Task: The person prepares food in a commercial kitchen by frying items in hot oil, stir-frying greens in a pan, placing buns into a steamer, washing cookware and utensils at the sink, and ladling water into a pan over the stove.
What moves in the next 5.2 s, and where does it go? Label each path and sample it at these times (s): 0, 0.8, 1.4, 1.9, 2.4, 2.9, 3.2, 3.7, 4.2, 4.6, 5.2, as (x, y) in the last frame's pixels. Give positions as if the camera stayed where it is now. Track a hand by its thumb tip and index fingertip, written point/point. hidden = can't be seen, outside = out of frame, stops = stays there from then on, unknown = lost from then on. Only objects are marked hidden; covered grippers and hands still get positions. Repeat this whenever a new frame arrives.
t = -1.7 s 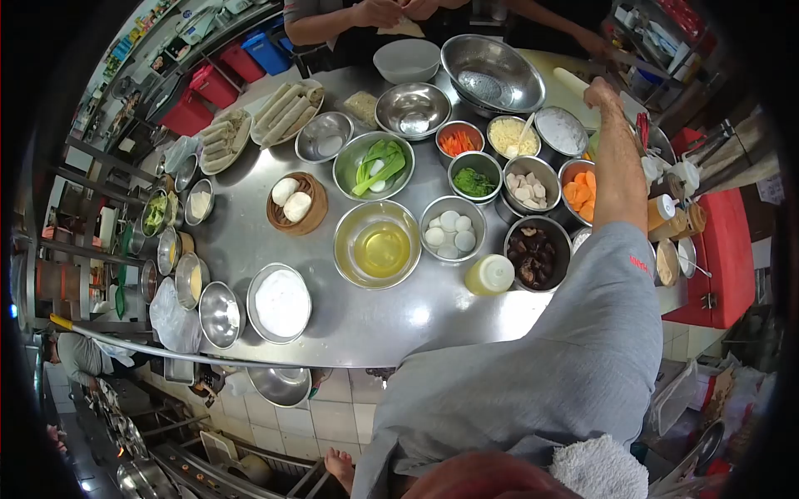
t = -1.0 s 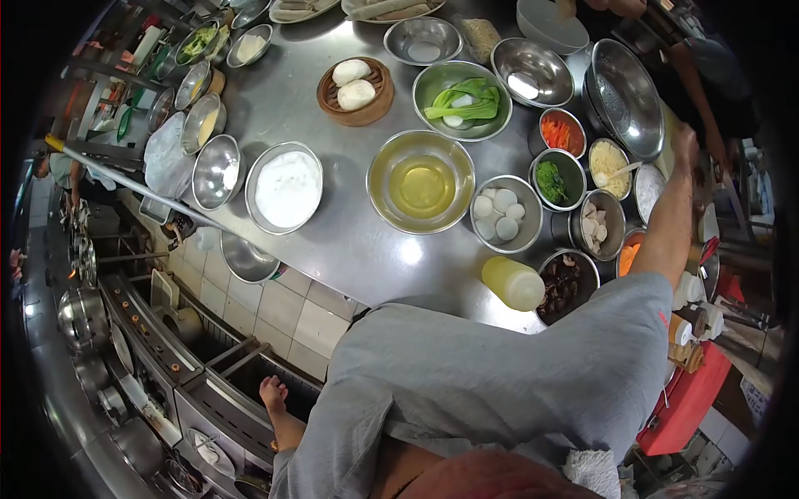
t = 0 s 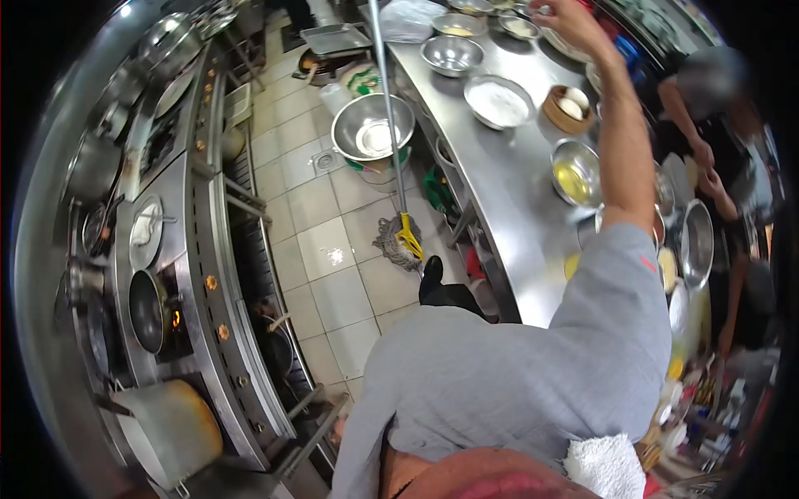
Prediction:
bamboo steamer basket with buns: (568, 110) (566, 105) (556, 58) outside outside (230, 1) outside outside (174, 19) hidden hidden
domed steel steamer lid: (165, 36) (165, 36) (165, 36) (165, 36) (165, 36) (165, 36) (169, 35) (164, 40) (136, 52) (139, 52) (158, 35)
left hand: (338, 403)/(344, 408) (328, 355)/(323, 354) (258, 257)/(258, 256) (204, 95)/(202, 93) (158, 47)/(155, 46) (149, 29)/(145, 31) (153, 19)/(148, 22) (150, 21)/(148, 24) (125, 36)/(122, 39) (126, 36)/(122, 38) (144, 21)/(141, 21)
right hand: (540, 20)/(535, 8) (579, 125)/(581, 117) (552, 68)/(557, 59) outside outside outside outside outside (182, 10)/(179, 11) (165, 36)/(162, 39) outside

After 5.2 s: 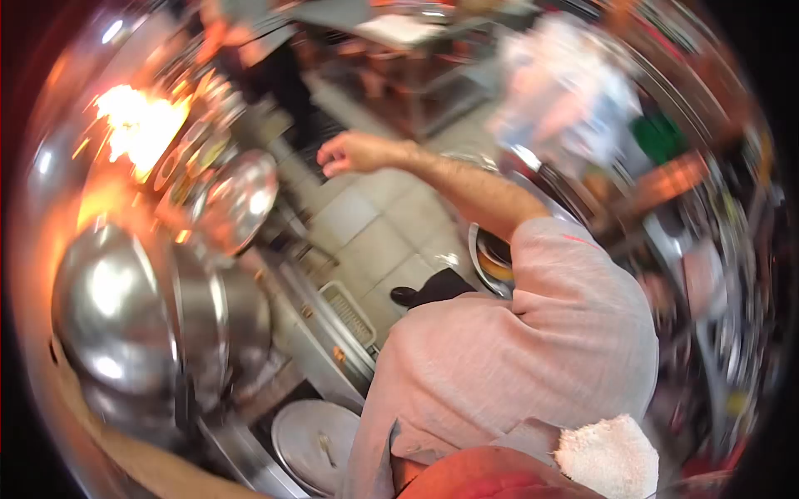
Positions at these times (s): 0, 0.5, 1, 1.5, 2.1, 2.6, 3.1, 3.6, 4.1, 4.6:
domed steel steamer lid: (115, 312) (131, 321) (147, 329) (147, 329) (147, 329) (147, 329) (147, 329) hidden hidden hidden
left hand: (51, 340)/(45, 335) (165, 206)/(162, 198) (385, 346)/(386, 345) (339, 345)/(337, 341) (417, 283)/(415, 283) (564, 329)/(563, 330) (626, 425)/(626, 423) (641, 450)/(641, 448) (650, 470)/(648, 468) (660, 483)/(659, 481)
right hand: (331, 178)/(327, 165) (579, 320)/(581, 317) (607, 376)/(609, 375) (603, 316)/(602, 314) (589, 395)/(583, 408) (617, 456)/(616, 459) outside outside outside unknown

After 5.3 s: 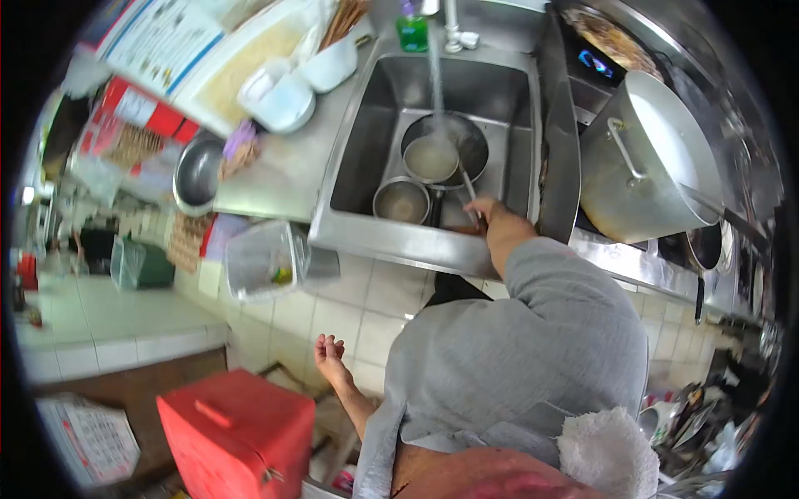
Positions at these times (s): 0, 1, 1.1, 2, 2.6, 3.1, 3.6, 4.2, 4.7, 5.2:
long steel ladle with wooden handle: (467, 185) (444, 137) (457, 142) (439, 143) (450, 123) (435, 125) (464, 159) (495, 244) (494, 248) (607, 299)
left hand: (329, 339)/(325, 336) (451, 93)/(452, 102) (453, 91)/(456, 97) (447, 87)/(450, 87) (462, 122)/(468, 124) (448, 96)/(453, 99) (432, 68)/(436, 55) (471, 39)/(472, 34) (463, 67)/(464, 41) (537, 255)/(537, 231)
right hand: (467, 208)/(472, 211) (459, 216)/(464, 184) (461, 211)/(469, 181) (432, 166)/(437, 163) (442, 120)/(445, 124) (420, 125)/(424, 124) (453, 211)/(471, 188) (478, 321)/(493, 312) (486, 321)/(493, 318) (543, 395)/(550, 384)

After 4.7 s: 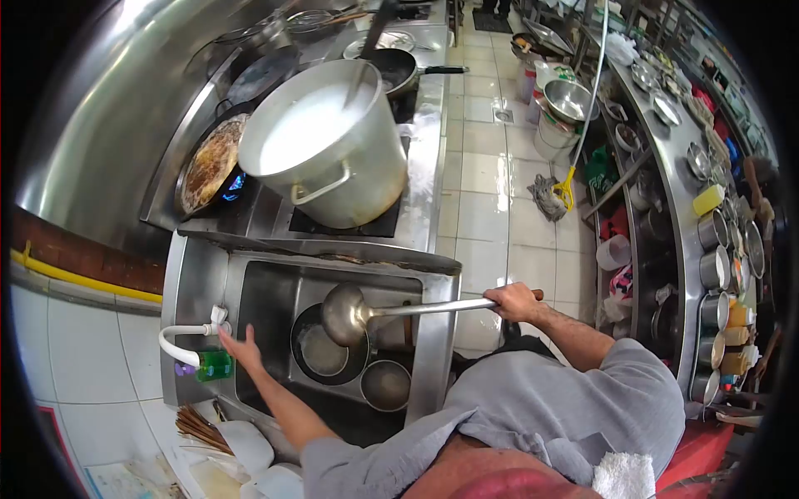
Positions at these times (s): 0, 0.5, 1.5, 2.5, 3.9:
long steel ladle with wooden handle: (424, 308) (466, 204) (574, 125) (444, 1) outside
black frying pan with olive exterior: (391, 71) (391, 71) (391, 71) (395, 51) outside
orange stove knob: hidden (510, 112) (435, 145) hidden hidden
left hand: (247, 328)/(221, 325) (436, 304)/(414, 306) (425, 151)/(429, 145) (438, 41)/(442, 43) outside
right hand: (494, 308)/(490, 302) (559, 248)/(549, 242) (587, 151)/(592, 154) (472, 5)/(465, 9) (442, 25)/(443, 27)

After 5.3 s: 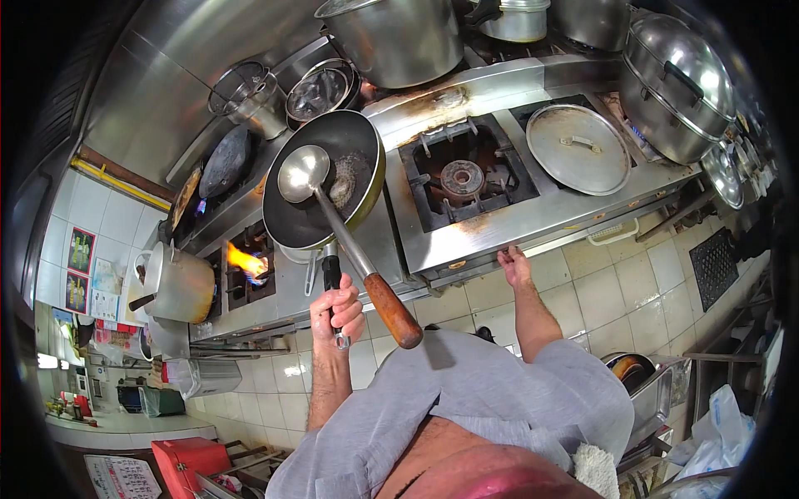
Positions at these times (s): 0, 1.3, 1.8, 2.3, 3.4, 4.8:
long steel ladle with wooden handle: (342, 235) (353, 235) (360, 234) (364, 235) (409, 128) outside
black frying pan with olive exterior: (323, 180) (333, 178) (341, 176) (347, 175) (412, 109) (399, 58)
left hand: (342, 293)/(342, 284) (349, 294)/(349, 286) (355, 293)/(356, 284) (360, 294)/(360, 286) (396, 203)/(391, 199) (382, 112)/(377, 118)
right hand: (510, 246)/(512, 244) (516, 242)/(506, 247) (512, 244)/(508, 246) (513, 243)/(508, 246) (459, 245)/(461, 209) outside

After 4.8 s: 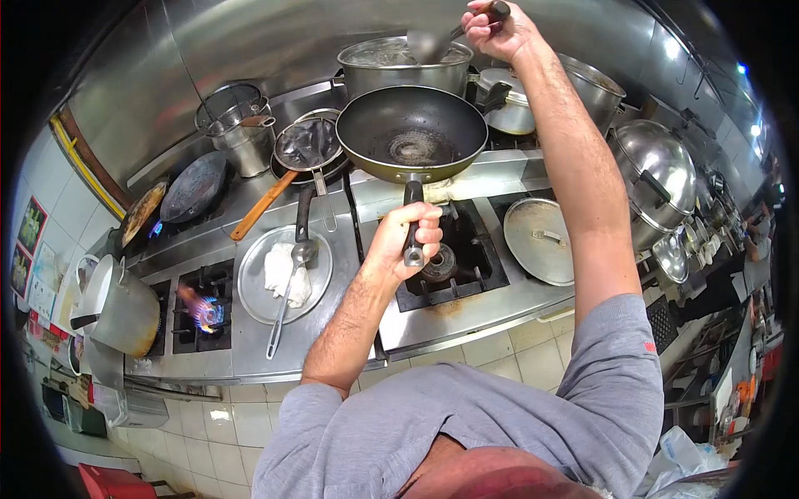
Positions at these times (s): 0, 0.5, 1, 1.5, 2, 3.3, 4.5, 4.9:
long steel ladle with wooden handle: (454, 32) (509, 71) (477, 81) (434, 55) (464, 34) (441, 55) (474, 85) (438, 64)
left hand: (430, 207)/(425, 212) (441, 187)/(426, 193) (431, 187)/(416, 197) stops
right hand: (475, 3)/(487, 11) (570, 68)/(566, 82) (517, 145)/(512, 118) (446, 51)/(456, 55) (509, 3)/(520, 14) (451, 53)/(460, 58) (515, 151)/(513, 123) (451, 74)/(460, 76)

